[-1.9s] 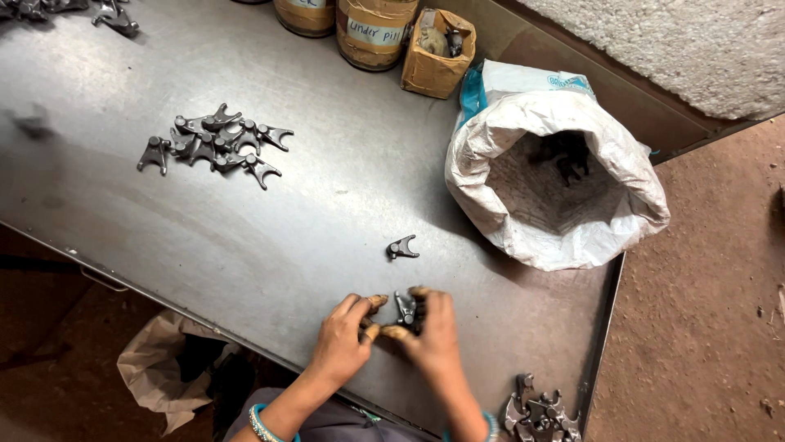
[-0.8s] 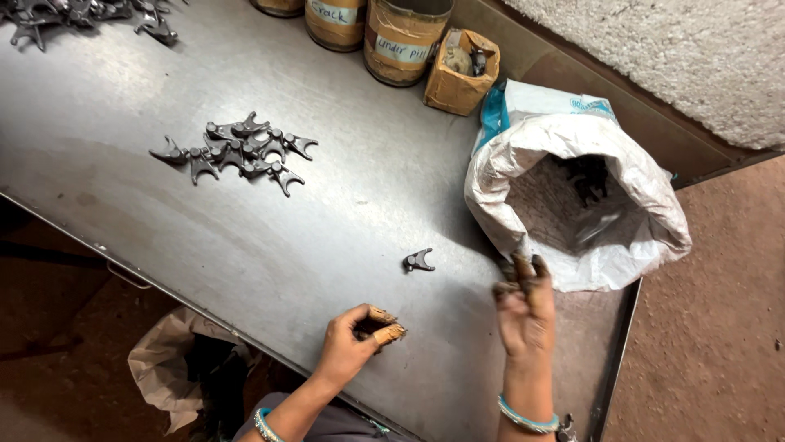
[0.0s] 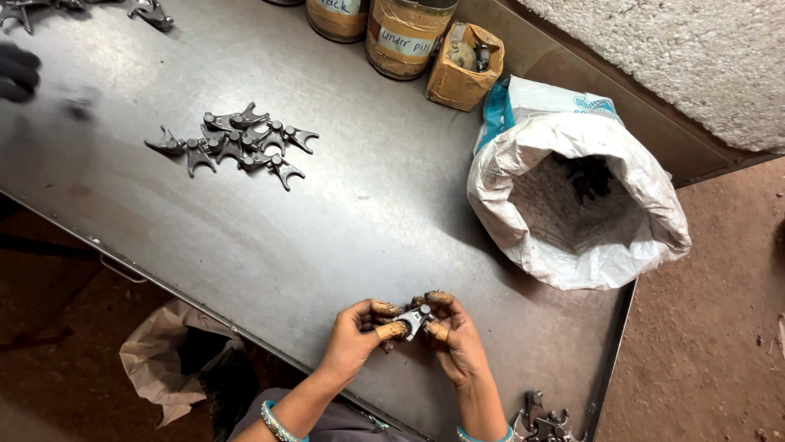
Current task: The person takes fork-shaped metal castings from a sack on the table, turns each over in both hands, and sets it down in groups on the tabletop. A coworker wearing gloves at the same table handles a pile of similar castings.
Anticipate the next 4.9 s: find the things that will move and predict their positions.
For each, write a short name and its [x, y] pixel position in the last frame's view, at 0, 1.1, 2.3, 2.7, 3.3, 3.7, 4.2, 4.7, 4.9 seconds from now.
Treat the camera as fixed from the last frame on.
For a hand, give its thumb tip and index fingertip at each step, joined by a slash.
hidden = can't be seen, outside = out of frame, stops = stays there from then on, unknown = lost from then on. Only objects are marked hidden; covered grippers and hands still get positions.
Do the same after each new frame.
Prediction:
fork-shaped metal casting: [413, 320] [479, 370] hidden hidden hidden hidden hidden hidden hidden
fork-shaped metal casting: hidden hidden hidden hidden hidden hidden [496, 326] [503, 357] [490, 360]
fork-shaped metal casting: hidden hidden hidden hidden hidden hidden [457, 286] [478, 318] [478, 318]
fork-shaped metal casting: hidden hidden hidden hidden hidden hidden [473, 269] [503, 308] [503, 308]
fork-shaped metal casting: hidden hidden hidden hidden hidden hidden [458, 210] [472, 236] [472, 236]
left hand: [401, 325]/[399, 312] [349, 277]/[326, 231] unknown
right hand: [428, 323]/[432, 297] [474, 366]/[482, 363] [568, 439]/outside [660, 372]/[662, 364] [429, 221]/[427, 191] [445, 229]/[442, 215] [494, 345]/[511, 311] [515, 359]/[514, 348] [510, 360]/[498, 349]

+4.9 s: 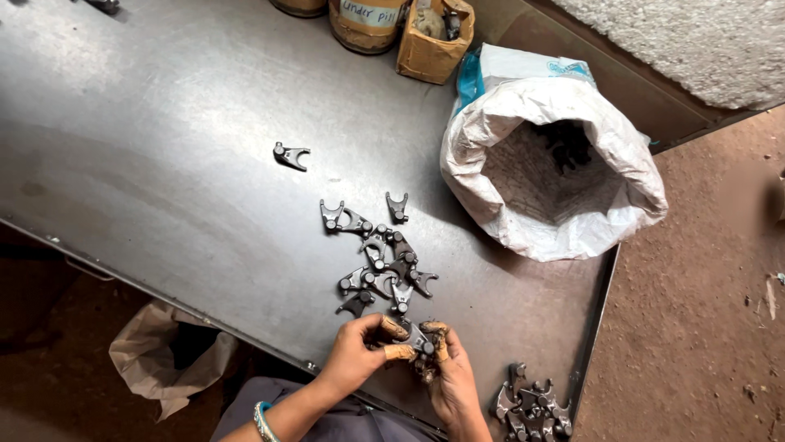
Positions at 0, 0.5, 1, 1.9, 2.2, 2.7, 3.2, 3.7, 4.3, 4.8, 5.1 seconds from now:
fork-shaped metal casting: [417, 340] [470, 323] hidden hidden hidden hidden hidden hidden hidden hidden hidden
fork-shaped metal casting: [385, 313] [390, 341] [394, 339] [429, 343] hidden hidden hidden hidden hidden hidden hidden
fork-shaped metal casting: [401, 296] [401, 296] [401, 296] [401, 296] [403, 307] [407, 327] [448, 313] hidden hidden hidden hidden
fork-shaped metal casting: [422, 281] [422, 281] [422, 281] [422, 281] [422, 281] [422, 281] [422, 281] [421, 302] [413, 329] hidden hidden
fork-shaped metal casting: [356, 303] [356, 303] [364, 292] [365, 290] [365, 290] [365, 290] [365, 290] [365, 290] [365, 290] [372, 293] [362, 293]
left hand: [406, 349]/[403, 333] [386, 353]/[374, 324] [366, 306]/[362, 276] [387, 343]/[384, 327] [377, 321]/[367, 303] [392, 337]/[390, 316] [398, 343]/[383, 326] [389, 330]/[383, 310] [392, 323]/[393, 321] [368, 308]/[357, 285] [362, 310]/[350, 270]
right hand: [441, 338]/[431, 328] [477, 322]/[473, 314] [412, 355]/[407, 328] [441, 327]/[439, 313] [397, 323]/[414, 299] [433, 337]/[429, 320] [451, 309]/[449, 303] [413, 313]/[430, 290] [429, 327]/[426, 319] [444, 278]/[446, 253] [392, 302]/[387, 270]

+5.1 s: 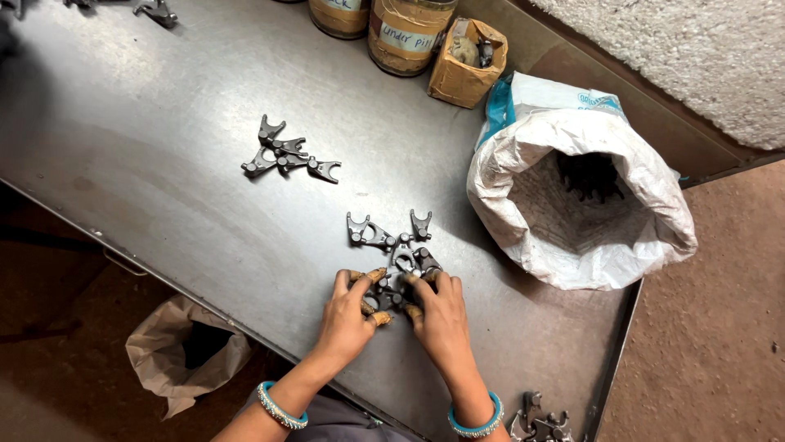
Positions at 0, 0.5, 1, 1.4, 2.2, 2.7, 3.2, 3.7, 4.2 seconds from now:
fork-shaped metal casting: [410, 287] [457, 329] [437, 325] hidden hidden hidden hidden hidden hidden
fork-shaped metal casting: [430, 273] [430, 273] [430, 273] [442, 278] [442, 329] [442, 329] hidden hidden hidden
fork-shaped metal casting: [384, 300] [410, 304] [415, 301] [412, 302] [414, 304] [414, 304] [408, 307] [433, 336] [449, 341]
left hand: [382, 316]/[374, 276] [419, 337]/[416, 296] [421, 327]/[417, 320] [405, 316]/[395, 286] [423, 328]/[423, 301] [422, 330]/[416, 320] [382, 300]/[389, 281] [418, 334]/[420, 311] [414, 335]/[411, 322]
right hand: [412, 311]/[410, 279] [466, 337]/[470, 312] [450, 333]/[446, 321] [456, 279]/[459, 263] [455, 337]/[460, 321] [459, 328]/[445, 323] [412, 318]/[421, 295] [456, 336]/[454, 317] [460, 332]/[456, 315]

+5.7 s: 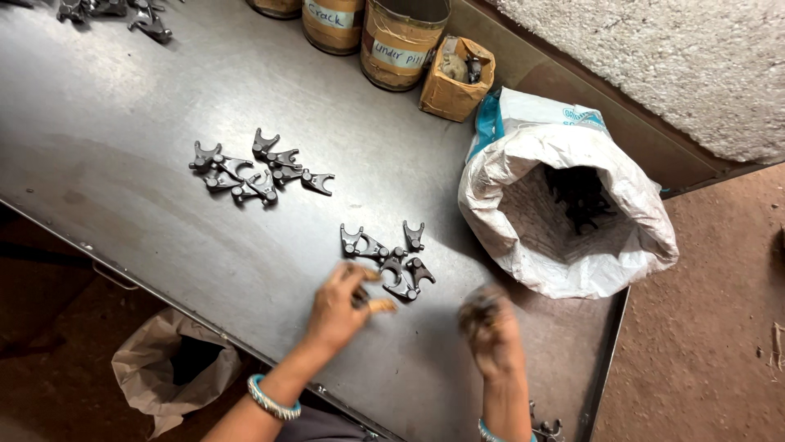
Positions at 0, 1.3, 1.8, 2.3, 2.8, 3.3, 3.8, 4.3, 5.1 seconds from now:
fork-shaped metal casting: [400, 287] [428, 344] hidden hidden hidden hidden hidden hidden hidden
fork-shaped metal casting: [420, 271] [420, 271] [420, 271] [447, 331] [439, 351] [432, 352] [432, 353] [419, 348] hidden
fork-shaped metal casting: [391, 264] [391, 264] [391, 264] [391, 264] [391, 264] [391, 264] [391, 264] [391, 264] [428, 339]
fork-shaped metal casting: [370, 248] [370, 248] [406, 313] [408, 312] [408, 313] [408, 313] [408, 313] [408, 313] [404, 328]
fork-shaped metal casting: [351, 239] [351, 239] [387, 293] [399, 283] [398, 285] [398, 285] [398, 285] [398, 285] [417, 302]
left hand: [389, 308]/[376, 280] [408, 346]/[406, 336] [396, 335]/[385, 306] [398, 317]/[390, 293] [420, 361]/[410, 349] [406, 344]/[408, 346] [406, 342]/[404, 342] [408, 338]/[403, 339] [396, 318]/[393, 293]
right hand: [471, 313]/[470, 297] [449, 348]/[440, 339] [476, 301]/[494, 278] [438, 340]/[451, 320] [455, 362]/[464, 334] [454, 362]/[458, 336] [450, 359]/[450, 340] [438, 353]/[437, 347] [437, 350]/[450, 325]

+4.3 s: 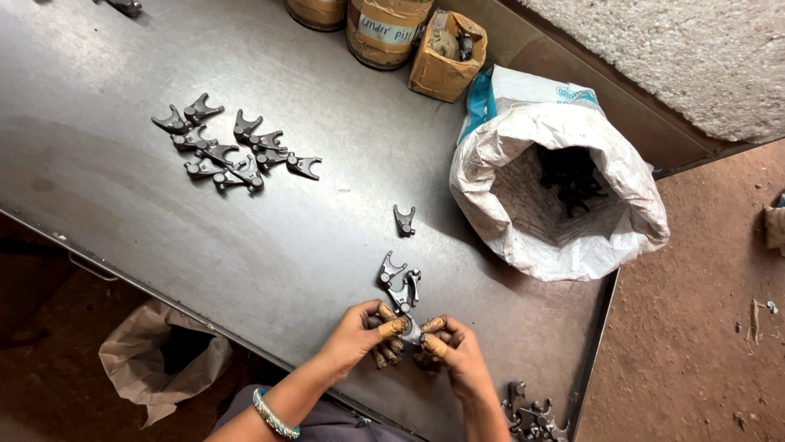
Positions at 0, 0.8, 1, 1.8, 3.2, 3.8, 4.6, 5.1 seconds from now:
fork-shaped metal casting: [412, 286] [421, 321] [422, 332] [424, 340] hidden hidden hidden hidden
fork-shaped metal casting: [400, 296] [396, 312] [376, 313] [380, 327] [438, 300] [414, 323] hidden hidden
fork-shaped metal casting: [390, 268] [409, 285] [410, 287] [410, 287] [401, 307] [396, 302] [410, 316] [422, 323]
left hand: [400, 321]/[395, 322] [388, 302]/[384, 276] [398, 315]/[395, 295] [399, 322]/[394, 316] [405, 329]/[398, 292] [396, 325]/[395, 313] [393, 313]/[393, 291] [401, 322]/[397, 318]
right hand: [431, 336]/[429, 329] [429, 332]/[442, 307] [437, 341]/[449, 320] [433, 344]/[424, 336] [443, 311]/[453, 286] [427, 334]/[421, 324] [421, 323]/[426, 306] [443, 320]/[427, 321]

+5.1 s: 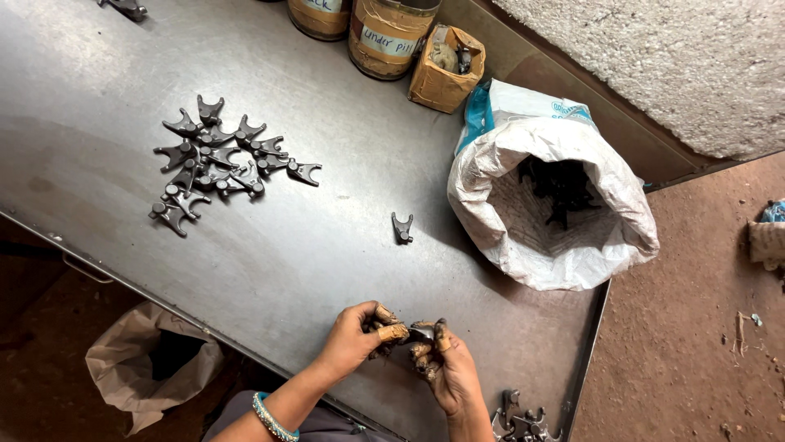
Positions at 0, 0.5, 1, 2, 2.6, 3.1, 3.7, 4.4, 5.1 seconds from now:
fork-shaped metal casting: [402, 227] [402, 227] [392, 285] [479, 302] hidden hidden hidden hidden hidden
bunch of fork-shaped metal castings: [223, 161] [223, 161] [223, 161] [223, 161] [205, 137] [245, 157] [395, 282] [412, 283] [412, 283]
left hand: [399, 330]/[395, 326] [383, 311]/[372, 299] [373, 305]/[365, 288] [370, 311]/[360, 289] [165, 194]/[133, 101] [216, 191]/[213, 117] [361, 336]/[362, 268] [395, 347]/[390, 302] [397, 355]/[384, 310]
right hand: [440, 328]/[424, 330] [451, 256]/[458, 236] [390, 295]/[403, 286] [489, 302]/[485, 285] [229, 164]/[232, 136] [246, 174]/[238, 125] [396, 328]/[397, 301] [428, 375]/[442, 356] [477, 329]/[489, 302]

